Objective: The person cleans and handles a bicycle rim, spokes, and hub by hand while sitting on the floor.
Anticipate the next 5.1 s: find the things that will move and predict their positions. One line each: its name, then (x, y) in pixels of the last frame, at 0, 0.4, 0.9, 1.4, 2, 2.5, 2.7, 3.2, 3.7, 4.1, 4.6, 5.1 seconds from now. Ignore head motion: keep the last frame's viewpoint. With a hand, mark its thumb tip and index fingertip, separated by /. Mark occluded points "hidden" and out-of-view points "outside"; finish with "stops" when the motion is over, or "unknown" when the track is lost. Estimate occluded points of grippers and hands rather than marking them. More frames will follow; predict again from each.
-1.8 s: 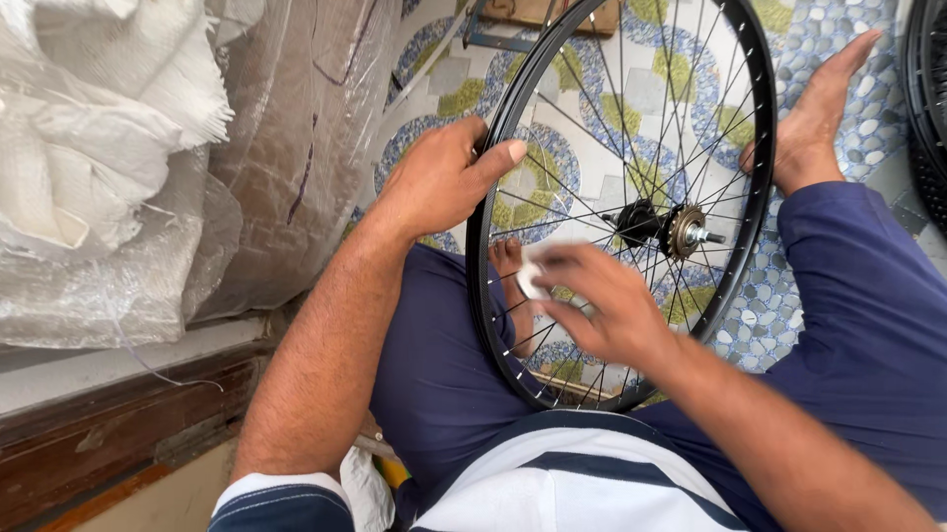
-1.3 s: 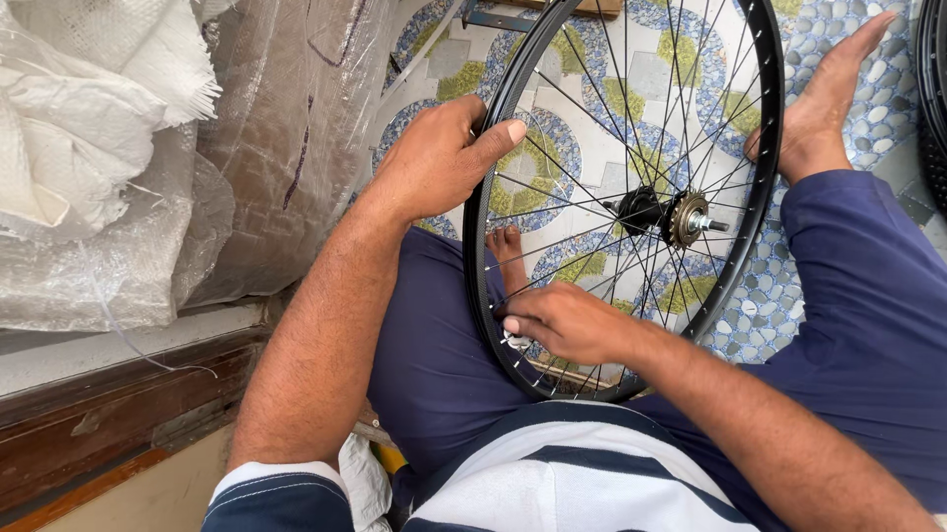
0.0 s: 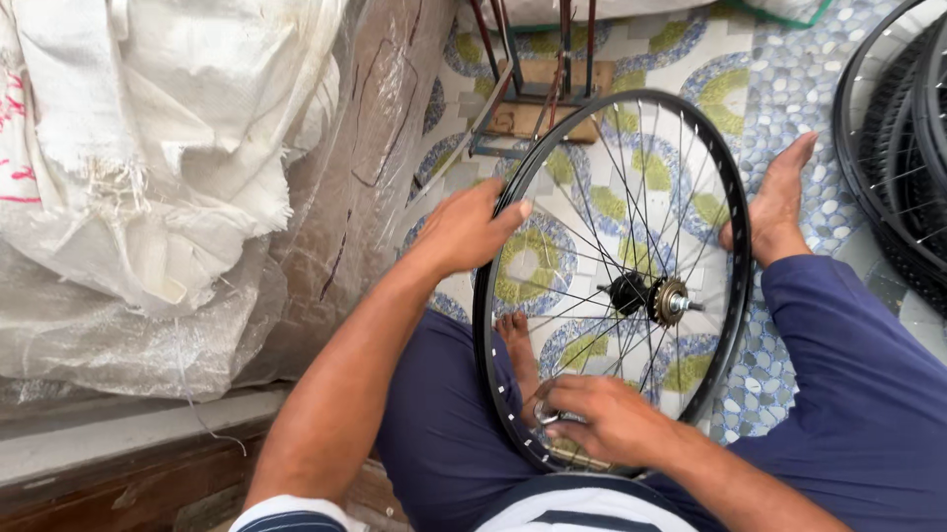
black spoked bicycle wheel: (621, 287) (617, 263) (625, 280) (625, 273) (619, 311) (622, 280) (632, 263) (640, 267) (642, 276) (638, 272) (645, 283) (687, 307)
small round metal spoke wrench: (547, 414) (513, 340) (512, 349) (511, 342) (551, 367) (567, 348) (555, 341) (538, 347) (535, 354) (535, 349) (548, 351) hidden
left hand: (524, 209)/(501, 200) (513, 225)/(487, 233) (504, 219)/(493, 239) (513, 216)/(494, 239) (590, 236)/(555, 256) (586, 216)/(560, 231) (563, 208)/(539, 229) (549, 213)/(520, 241) (544, 222)/(516, 250) (541, 217)/(515, 245) (553, 221)/(537, 243) (755, 197)/(729, 203)
right hand: (552, 436)/(542, 414) (512, 352)/(510, 332) (506, 367)/(518, 337) (515, 356)/(529, 350) (544, 366)/(543, 346) (563, 347)/(565, 329) (553, 365)/(540, 343) (543, 371)/(539, 345) (540, 377)/(540, 350) (536, 375)/(517, 340) (547, 372)/(546, 342) (684, 364)/(659, 344)

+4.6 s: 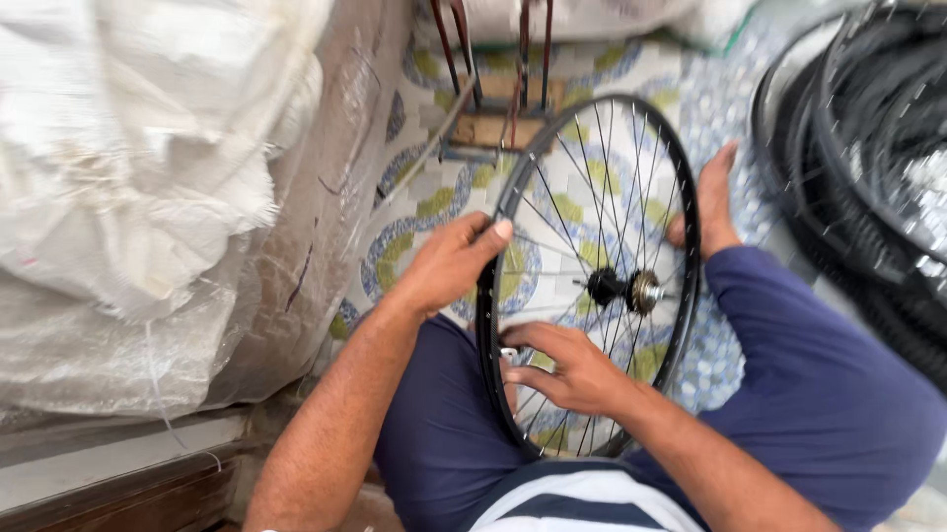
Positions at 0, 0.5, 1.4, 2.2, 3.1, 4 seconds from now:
black spoked bicycle wheel: (598, 281) (639, 299) (681, 243) (711, 177) (708, 157) (712, 180)
left hand: (508, 226)/(492, 249) (690, 193)/(667, 200) (682, 366)/(686, 260) (667, 300)/(670, 186) (646, 292)/(641, 169) (687, 179)/(729, 212)
right hand: (512, 376)/(509, 346) (641, 353)/(616, 337) (660, 330)/(655, 300) (703, 245)/(702, 220) (673, 210)/(699, 184) (706, 233)/(695, 165)

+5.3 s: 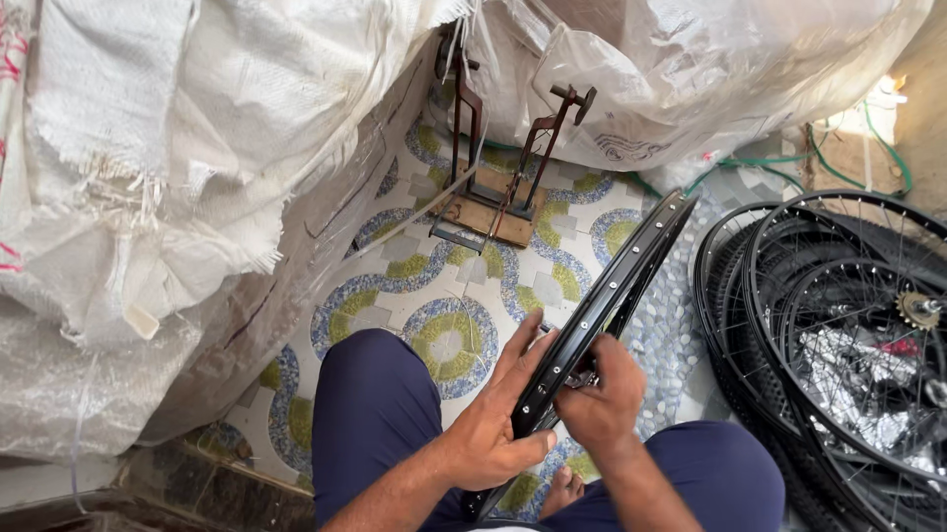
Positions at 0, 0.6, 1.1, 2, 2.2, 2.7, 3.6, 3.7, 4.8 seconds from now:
black spoked bicycle wheel: (580, 337) (578, 339) (577, 337) (582, 336) (578, 340) (588, 333) (602, 345) (591, 344) (590, 342)
left hand: (548, 439)/(552, 327) (537, 433)/(546, 324) (542, 432)/(548, 327) (556, 433)/(552, 329) (596, 393)/(563, 274) (542, 437)/(551, 334) (547, 452)/(555, 345) (545, 451)/(551, 343) (538, 444)/(552, 343)
right hand: (559, 364)/(575, 351) (580, 386)/(560, 362) (566, 384)/(575, 362) (580, 383)/(580, 364) (584, 392)/(578, 373) (594, 365)/(593, 352) (575, 368)/(574, 356) (598, 401)/(576, 378) (575, 382)/(565, 344)

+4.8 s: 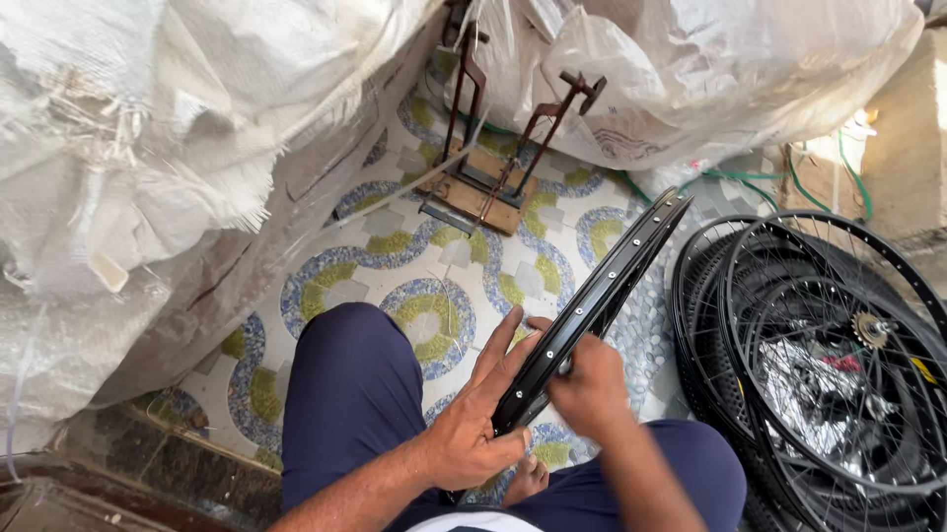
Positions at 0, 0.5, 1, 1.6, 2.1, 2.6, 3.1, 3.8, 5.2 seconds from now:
left hand: (509, 429)/(537, 327) (510, 428)/(526, 323) (571, 338)/(565, 232) (523, 417)/(528, 306) (522, 416)/(516, 299) (527, 418)/(516, 301) (530, 425)/(521, 308) (526, 425)/(525, 306) (528, 414)/(513, 301)
right hand: (548, 368)/(541, 329) (546, 365)/(558, 340) (549, 339)/(545, 339) (575, 337)/(558, 319) (556, 359)/(572, 340) (561, 361)/(551, 337) (583, 359)/(570, 329) (539, 320)/(555, 302) (551, 367)/(549, 318)

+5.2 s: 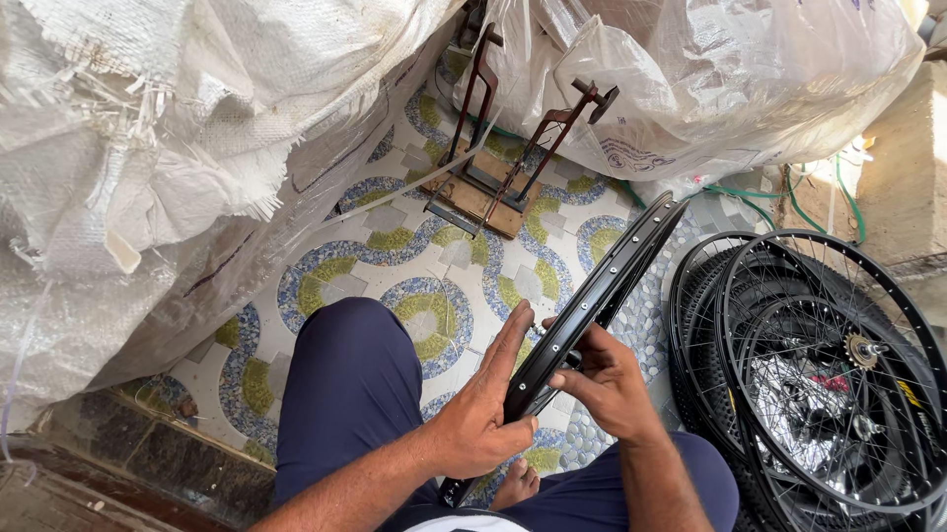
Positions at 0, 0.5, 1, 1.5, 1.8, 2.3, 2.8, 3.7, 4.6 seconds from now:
black spoked bicycle wheel: (571, 328) (576, 333) (576, 338) (580, 337) (563, 340) (575, 329) (582, 345) (583, 339) (572, 338)
small round metal spoke wrench: (571, 359) hidden hidden hidden (560, 362) (568, 375) (576, 389) (575, 377) hidden
left hand: (528, 423)/(519, 309) (528, 430)/(521, 315) (529, 434)/(531, 315) (535, 429)/(528, 311) (593, 330)/(601, 236) (529, 424)/(545, 318) (563, 438)/(562, 331) (563, 430)/(564, 331) (596, 371)/(581, 257)
right hand: (553, 377)/(552, 327) (558, 377)/(556, 334) (577, 371)/(576, 351) (554, 379)/(569, 342) (544, 368)/(567, 338) (563, 376)/(559, 353) (558, 372)/(577, 371) (547, 392)/(535, 360) (540, 403)/(548, 373)

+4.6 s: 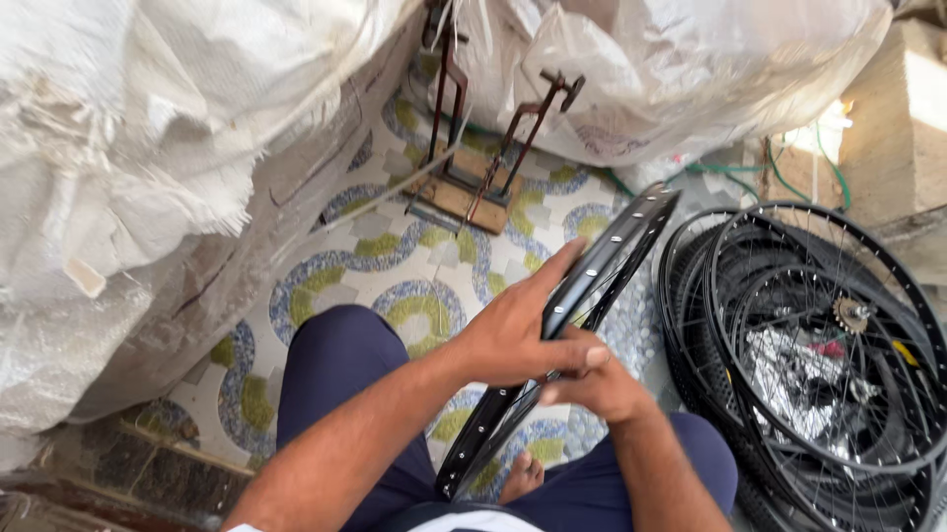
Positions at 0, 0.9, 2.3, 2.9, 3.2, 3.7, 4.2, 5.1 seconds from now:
small round metal spoke wrench: hidden (564, 360) hidden (583, 363) (589, 355) (586, 361) (583, 368) hidden
left hand: (586, 357)/(565, 247) (556, 345)/(544, 254) (558, 412)/(553, 315) (557, 410)/(548, 314) (558, 408)/(549, 310) (556, 409)/(549, 315) stops
right hand: (541, 395)/(548, 364) (561, 374)/(563, 351) (554, 339)/(568, 328) (574, 377)/(581, 353) (559, 358)/(574, 333) (545, 346)/(539, 317) (561, 358)/(577, 354) (542, 334)/(554, 317)

